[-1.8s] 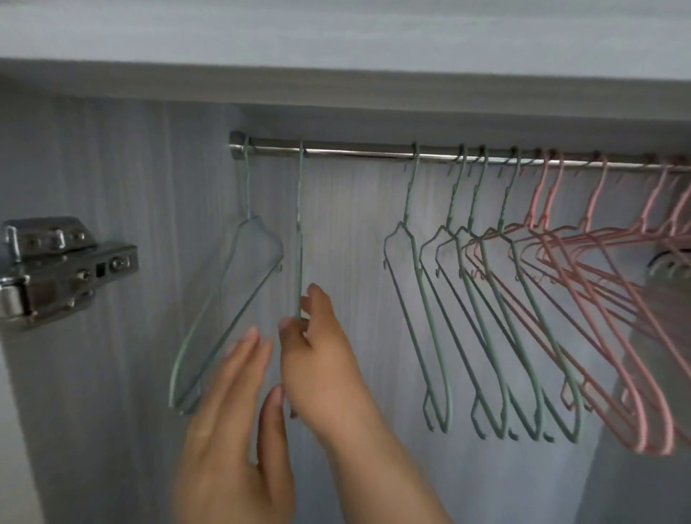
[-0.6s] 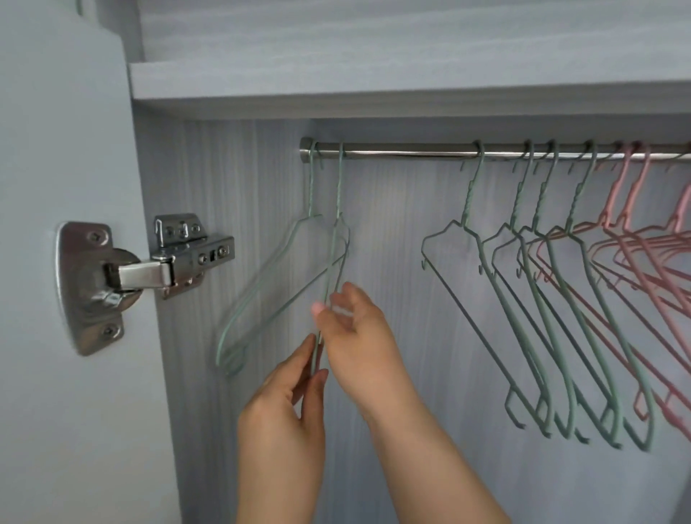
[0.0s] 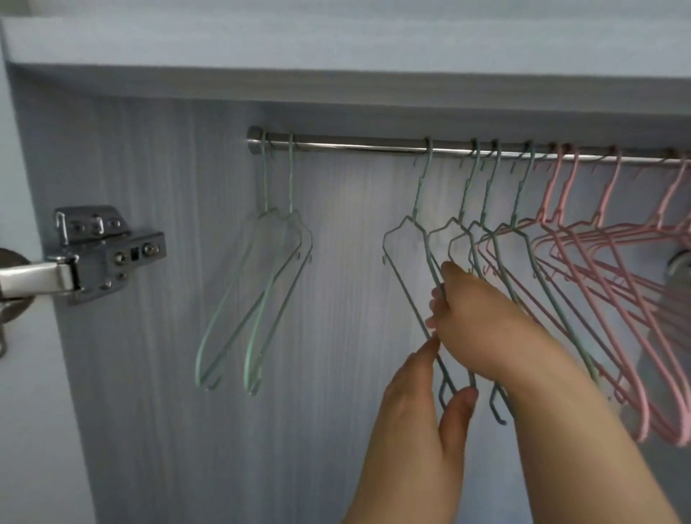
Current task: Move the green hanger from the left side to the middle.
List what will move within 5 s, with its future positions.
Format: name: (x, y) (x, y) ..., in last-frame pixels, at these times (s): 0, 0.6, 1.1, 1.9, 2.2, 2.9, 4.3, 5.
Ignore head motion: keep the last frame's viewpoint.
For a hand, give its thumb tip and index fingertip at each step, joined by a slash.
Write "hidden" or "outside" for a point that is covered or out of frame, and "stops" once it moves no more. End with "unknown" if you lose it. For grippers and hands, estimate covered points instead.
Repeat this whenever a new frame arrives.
green wire hanger: (423, 297) (341, 283) (326, 287) (334, 289) stops
green wire hanger: (470, 303) (470, 303) (470, 303) (426, 287) (380, 285) (374, 295) stops
green wire hanger: (497, 292) (497, 292) (497, 292) (497, 292) (497, 292) (497, 292) (416, 293) (418, 296)
left hand: (489, 412)/(453, 310) (357, 393)/(365, 347) (337, 377)/(347, 356) (449, 393)/(412, 316) (399, 399)/(388, 335) (404, 416)/(348, 343) (427, 383)/(435, 346) (421, 396)/(421, 345)
right hand: (435, 301)/(435, 276) (345, 277)/(333, 294) (321, 269)/(335, 259) (412, 268)/(408, 266) (370, 275)/(368, 259) (400, 268)/(416, 223) (411, 322)/(402, 272) (415, 328)/(410, 277)

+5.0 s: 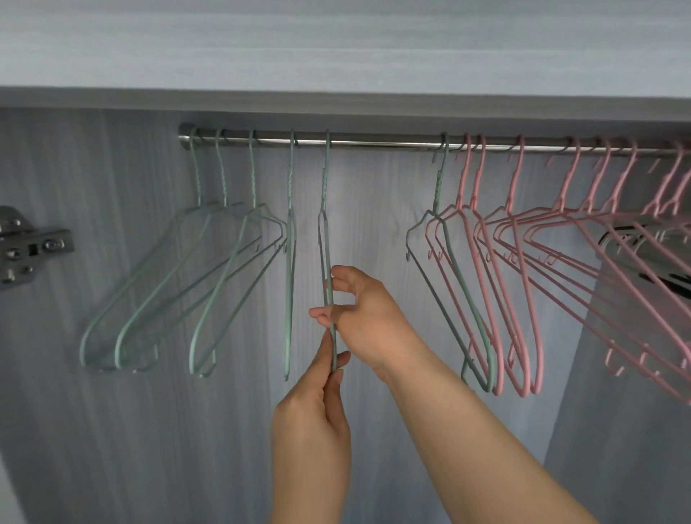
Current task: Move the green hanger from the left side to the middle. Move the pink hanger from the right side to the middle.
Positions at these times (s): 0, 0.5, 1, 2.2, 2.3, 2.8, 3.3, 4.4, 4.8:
green wire hanger: (327, 281) (335, 282) (304, 286) stops
green wire hanger: (453, 294) (453, 294) (450, 291) (367, 291) stops
pink wire hanger: (472, 292) (472, 292) (472, 292) (472, 292) (472, 292) (470, 283) (415, 280) (420, 290) (420, 290)
pink wire hanger: (497, 294) (497, 294) (497, 294) (497, 294) (497, 294) (497, 294) (497, 294) (452, 286) (475, 292)
left hand: (330, 371)/(329, 325) (341, 372)/(332, 325) (486, 390)/(469, 341) (400, 383)/(372, 330) (414, 399)/(369, 319) (527, 364)/(539, 346) (445, 370)/(463, 360) (493, 390)/(498, 330) (507, 393)/(492, 336)
right hand: (327, 310)/(328, 265) (329, 304)/(337, 264) (464, 279)/(460, 254) (401, 273)/(405, 224) (469, 262)/(464, 207) (482, 284)/(479, 279) (417, 274)/(413, 271) (465, 283)/(450, 260) (499, 274)/(508, 233)

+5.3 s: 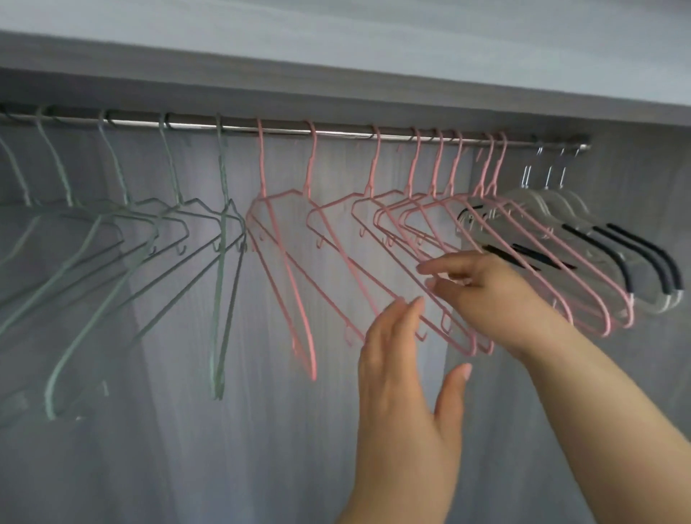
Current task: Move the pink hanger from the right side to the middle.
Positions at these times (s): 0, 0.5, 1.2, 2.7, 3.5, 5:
pink wire hanger: (399, 265) (387, 260) (378, 278) stops
pink wire hanger: (437, 254) (437, 254) (429, 239) (408, 271) (414, 273) (414, 273)
pink wire hanger: (475, 243) (475, 243) (475, 243) (475, 243) (478, 254) (466, 269)
left hand: (477, 367)/(439, 295) (456, 337)/(414, 277) (453, 359)/(423, 295) (494, 385)/(454, 332) (564, 332)/(511, 282) (552, 392)/(511, 368)
right hand: (428, 272)/(414, 263) (407, 253)/(384, 267) (399, 241)/(402, 213) (434, 278)/(422, 262) (496, 261)/(490, 243) (547, 259)/(544, 224)

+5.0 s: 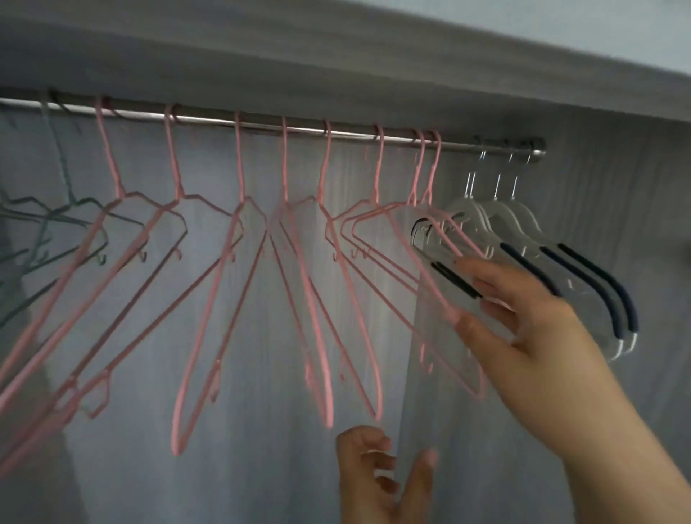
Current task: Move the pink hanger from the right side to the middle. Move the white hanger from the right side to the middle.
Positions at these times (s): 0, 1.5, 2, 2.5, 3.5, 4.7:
pink wire hanger: (410, 286) (405, 302) stops
pink wire hanger: (443, 259) (443, 259) (448, 284) (422, 284) (451, 305) (451, 305)
pink wire hanger: (466, 248) (466, 248) (466, 248) (466, 248) (455, 284) (441, 295)
white hanger with navy pads: (486, 248) (486, 248) (486, 248) (486, 248) (486, 248) (498, 266)
right hand: (447, 294)/(449, 246) (459, 342)/(452, 287) (483, 315)/(459, 293) (453, 313)/(432, 288) (485, 319)/(464, 299) (548, 292)/(540, 265)

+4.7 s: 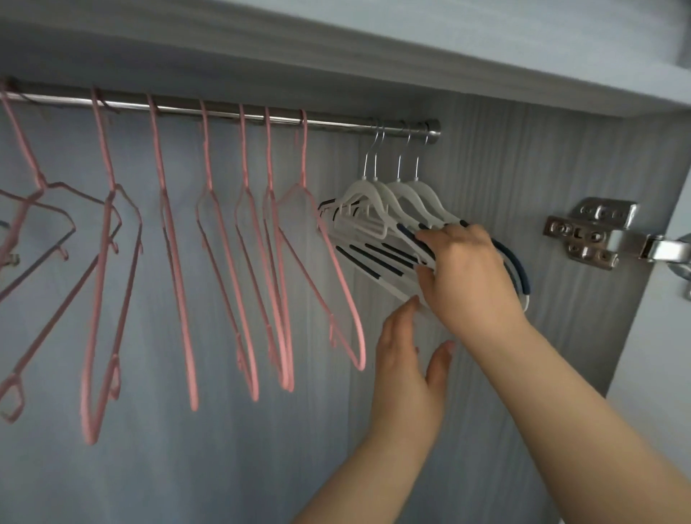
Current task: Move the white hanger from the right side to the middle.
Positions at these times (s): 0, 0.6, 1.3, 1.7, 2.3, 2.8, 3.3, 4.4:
white hanger with navy pads: (389, 243) (350, 245) (347, 252) stops
white hanger with navy pads: (408, 229) (408, 229) (409, 233) (397, 239) (387, 239) (392, 247) stops
white hanger with navy pads: (432, 221) (432, 221) (432, 221) (432, 221) (432, 221) (439, 243) (414, 246) (416, 245)
left hand: (451, 337)/(432, 292) (418, 336)/(427, 306) (432, 358)/(416, 323) (451, 366)/(412, 321) (449, 360)/(411, 321) (478, 358)/(454, 316) (461, 335)/(470, 311) (459, 334)/(465, 313)
right hand: (429, 264)/(423, 240) (391, 269)/(382, 264) (429, 261)/(429, 221) (412, 261)/(413, 264) (399, 254)/(392, 265) (457, 244)/(451, 226) (434, 252)/(422, 254) (421, 244)/(419, 250)

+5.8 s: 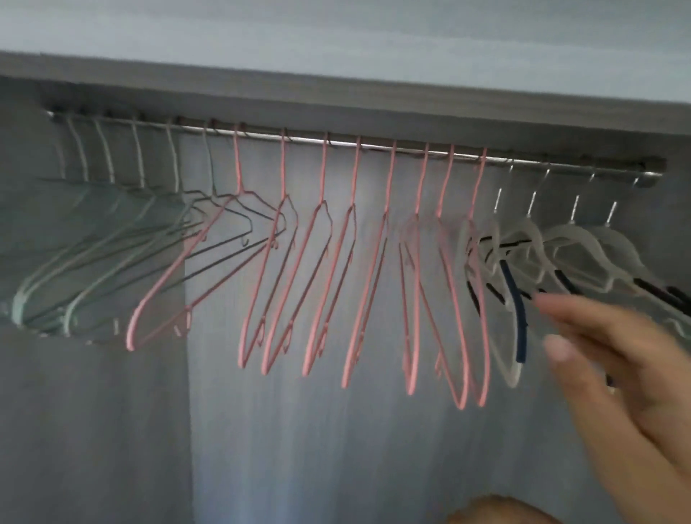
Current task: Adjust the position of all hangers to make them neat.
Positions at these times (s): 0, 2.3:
pink wire hanger: (265, 276) (215, 261)
pink wire hanger: (299, 281) (281, 276)
right hand: (546, 344)/(518, 294) (255, 258)/(284, 238)

